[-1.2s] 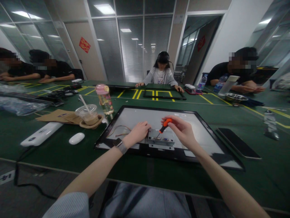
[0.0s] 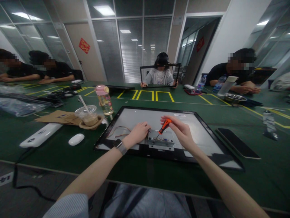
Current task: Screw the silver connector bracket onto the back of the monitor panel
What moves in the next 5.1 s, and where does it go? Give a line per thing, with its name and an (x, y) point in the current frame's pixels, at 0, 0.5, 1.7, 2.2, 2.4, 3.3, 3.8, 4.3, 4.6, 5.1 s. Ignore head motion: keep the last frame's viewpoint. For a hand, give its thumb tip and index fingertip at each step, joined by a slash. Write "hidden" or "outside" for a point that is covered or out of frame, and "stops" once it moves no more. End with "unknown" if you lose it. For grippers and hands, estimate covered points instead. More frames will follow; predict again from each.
right hand: (169, 123)/(163, 118) (170, 123)/(163, 117) (169, 125)/(164, 124) (167, 128)/(164, 125) (168, 124)/(163, 118) (167, 127)/(164, 123) (166, 128)/(163, 125) (168, 130)/(165, 127) (167, 129)/(162, 121) (168, 126)/(162, 118)

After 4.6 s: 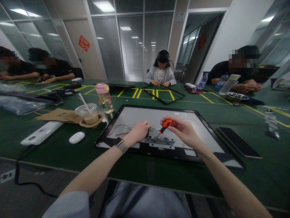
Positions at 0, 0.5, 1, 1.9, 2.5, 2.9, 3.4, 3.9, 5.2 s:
right hand: (168, 128)/(163, 119) (169, 124)/(163, 117) (170, 124)/(164, 116) (168, 125)/(163, 120) (170, 123)/(164, 116) (171, 122)/(164, 119) (170, 122)/(164, 117) (168, 124)/(164, 124) (172, 123)/(168, 125)

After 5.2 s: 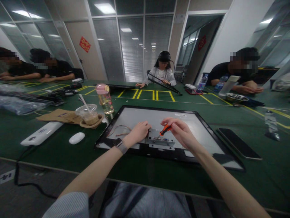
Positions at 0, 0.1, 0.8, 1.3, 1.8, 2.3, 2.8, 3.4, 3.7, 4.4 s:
right hand: (172, 124)/(168, 126) (171, 126)/(168, 127) (173, 122)/(169, 125) (172, 122)/(166, 121) (171, 122)/(165, 122) (172, 120)/(168, 120) (170, 123)/(166, 121) (169, 122)/(168, 120) (169, 123)/(167, 115) (170, 124)/(166, 120)

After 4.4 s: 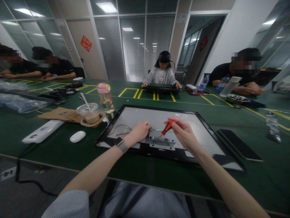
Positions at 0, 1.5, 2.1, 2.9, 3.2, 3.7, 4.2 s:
right hand: (171, 123)/(167, 120) (166, 127)/(164, 122) (165, 128)/(165, 122) (173, 122)/(167, 119) (169, 126)/(164, 119) stops

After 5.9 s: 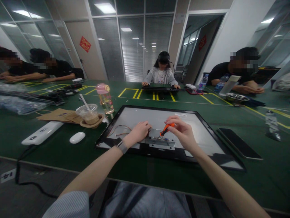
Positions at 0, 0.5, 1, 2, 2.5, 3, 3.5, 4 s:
right hand: (167, 127)/(166, 125) (167, 127)/(165, 124) (168, 127)/(163, 120) (167, 128)/(163, 123) (168, 126)/(163, 118) (171, 124)/(164, 116) (171, 124)/(164, 120) (169, 124)/(165, 119)

